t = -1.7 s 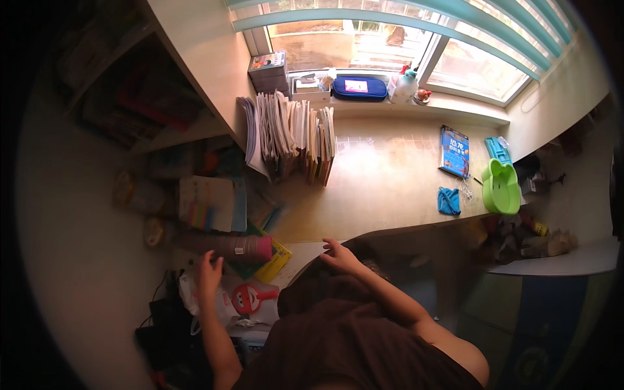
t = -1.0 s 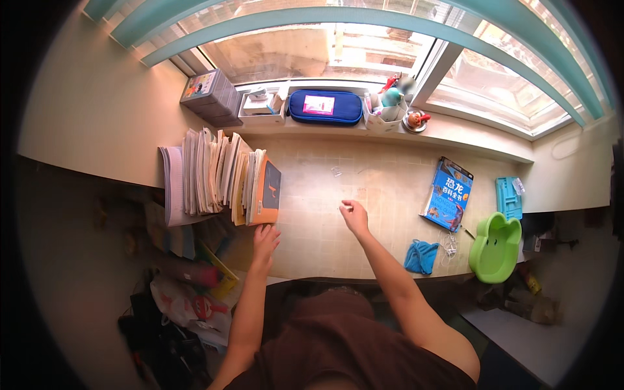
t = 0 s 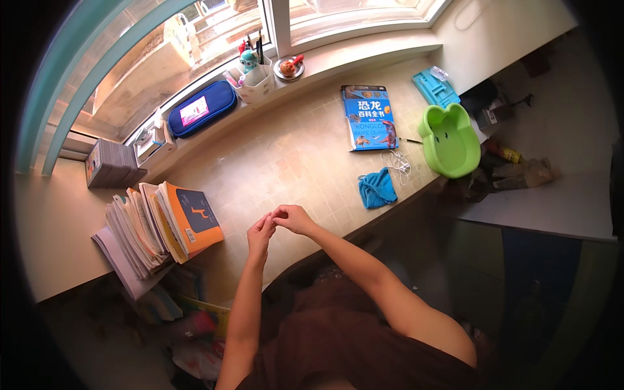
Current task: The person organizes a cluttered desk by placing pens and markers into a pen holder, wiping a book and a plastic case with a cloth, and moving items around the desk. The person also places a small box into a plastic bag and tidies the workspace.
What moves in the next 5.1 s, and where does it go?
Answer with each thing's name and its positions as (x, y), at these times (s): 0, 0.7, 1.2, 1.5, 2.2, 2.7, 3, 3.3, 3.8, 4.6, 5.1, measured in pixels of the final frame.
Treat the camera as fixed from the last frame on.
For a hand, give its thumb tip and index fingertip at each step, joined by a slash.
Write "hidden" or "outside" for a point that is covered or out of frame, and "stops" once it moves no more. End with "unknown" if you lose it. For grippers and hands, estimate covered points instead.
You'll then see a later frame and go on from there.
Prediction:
thin black pen: (412, 140) (412, 140) (412, 140) (403, 140) (357, 115) (279, 129) (246, 126) (292, 94) (231, 113) (191, 102) hidden
left hand: (270, 218)/(270, 213) (370, 237)/(369, 235) (383, 179)/(381, 176) (374, 167)/(372, 166) (335, 120)/(337, 122) (259, 144)/(255, 146) (236, 142)/(232, 141) (280, 110)/(279, 110) (220, 130)/(215, 130) (187, 118)/(184, 111) (188, 119)/(187, 113)
right hand: (273, 220)/(273, 218) (380, 197)/(381, 193) (397, 159)/(401, 148) (397, 149)/(399, 144) (356, 133)/(353, 129) (294, 135)/(294, 137) (265, 129)/(266, 132) (309, 97)/(308, 101) (250, 116)/(249, 119) (207, 103)/(208, 101) (218, 126)/(215, 125)

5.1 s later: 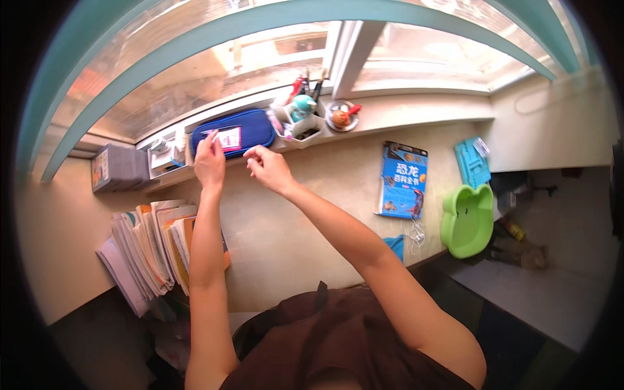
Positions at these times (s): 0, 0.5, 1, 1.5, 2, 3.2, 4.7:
blue dinosaur encyclopedia: (403, 180) (403, 180) (397, 180) (395, 180) (411, 181) (408, 185) (449, 216)
blue cleaning cloth: (394, 247) (394, 247) (394, 247) (370, 252) (424, 207) (414, 151) (456, 206)
left hand: (217, 140)/(216, 132) (350, 226)/(348, 218) (370, 204)/(356, 196) (369, 203)/(349, 198) (387, 207)/(378, 206) (385, 222)/(369, 205) (399, 231)/(385, 219)
right hand: (249, 161)/(246, 157) (397, 218)/(408, 210) (395, 236)/(396, 229) (373, 263)/(371, 253) (423, 211)/(426, 202) (404, 162)/(411, 147) (455, 222)/(441, 206)

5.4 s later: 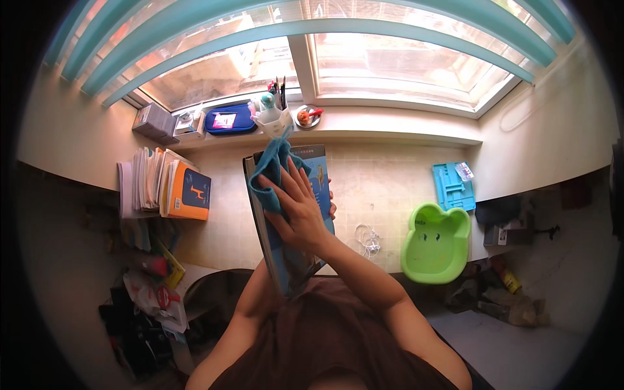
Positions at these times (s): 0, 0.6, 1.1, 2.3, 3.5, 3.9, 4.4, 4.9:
blue dinosaur encyclopedia: (293, 216) (267, 212) (265, 195) (182, 260) (135, 236) (130, 226) (124, 203) hidden
blue cleaning cloth: (276, 172) (287, 173) (260, 243) (301, 235) stops
left hand: (294, 186)/(326, 176) (267, 187)/(301, 168) (263, 178)/(293, 157) (171, 253)/(181, 237) (143, 256)/(146, 250) (130, 242)/(132, 239) (133, 213)/(135, 208) (121, 195)/(121, 190)
right hand: (267, 211)/(262, 177) (292, 203)/(289, 181) (285, 267)/(260, 255) (245, 247)/(241, 223) (139, 241)/(145, 232) (135, 230)/(142, 228) (126, 215)/(127, 208) (133, 228)/(134, 220)

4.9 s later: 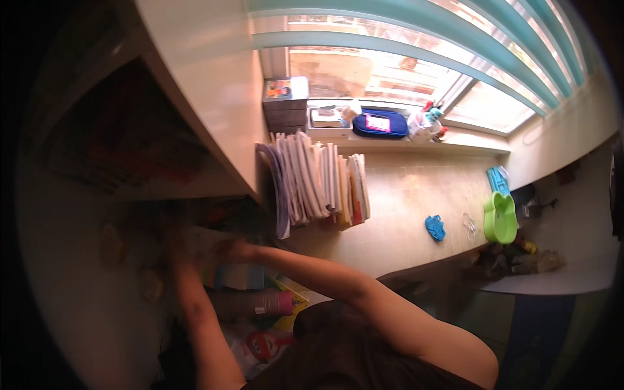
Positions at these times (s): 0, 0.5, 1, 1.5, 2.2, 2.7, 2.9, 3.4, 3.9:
blue cleaning cloth: (435, 228) (435, 228) (435, 228) (439, 229) (523, 210) (511, 188) (511, 185) (509, 155) (484, 137)
small clear labeled box: (504, 173) (504, 173) (504, 173) (504, 173) (504, 173) (504, 173) (503, 174) (502, 155) (489, 140)
left hand: (179, 213)/(176, 206) (216, 243)/(208, 234) (425, 242)/(427, 226) (435, 228)/(432, 225) (498, 196)/(494, 190) (489, 175)/(496, 172) (490, 177)/(495, 172) (495, 164)/(488, 155) (479, 148)/(475, 138)
right hand: (216, 264)/(209, 252) (305, 236)/(290, 216) (447, 221)/(447, 213) (475, 222)/(468, 217) (522, 208)/(522, 205) (510, 187)/(509, 188) (509, 187)/(510, 186) (510, 155)/(508, 152) (480, 144)/(480, 138)

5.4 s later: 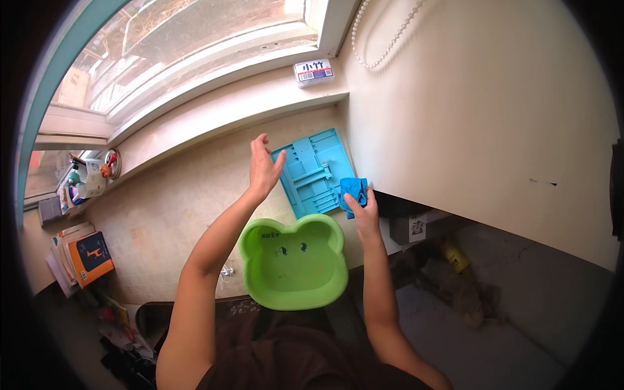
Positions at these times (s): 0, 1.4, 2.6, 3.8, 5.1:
blue cleaning cloth: (353, 194) (335, 171) (178, 357) (166, 347) (176, 351)
turquoise plastic folding book stand: (315, 173) (264, 204) (137, 333) (130, 356) (130, 368)
left hand: (288, 153)/(270, 135) (219, 187)/(243, 171) (105, 285)/(128, 265) (108, 316)/(125, 299) (129, 370)/(151, 342)
right hand: (350, 194)/(353, 185) (327, 193)/(336, 164) (182, 365)/(174, 350) (180, 349)/(158, 353) (161, 348)/(154, 330)

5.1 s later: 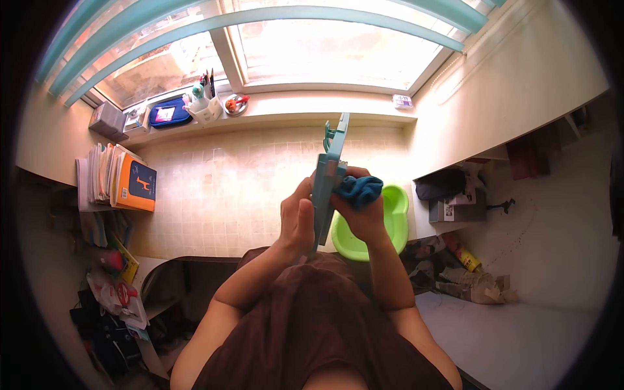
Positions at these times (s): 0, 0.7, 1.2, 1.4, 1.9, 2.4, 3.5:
blue cleaning cloth: (359, 190) (402, 184) (373, 145) (355, 176) (362, 171) (287, 193) (317, 205)
turquoise plastic folding book stand: (330, 178) (339, 189) (336, 189) (318, 179) (320, 175) (306, 161) (300, 147)
left hand: (301, 197)/(329, 186) (299, 187)/(307, 177) (295, 184)/(304, 174) (279, 177)/(289, 170) (274, 173)/(286, 176) (257, 170)/(281, 166) (269, 180)/(272, 167)
right hand: (331, 197)/(341, 173) (408, 178)/(397, 173) (371, 166)/(367, 148) (359, 192)/(352, 175) (359, 183)/(358, 170) (296, 204)/(280, 191) (316, 224)/(312, 204)

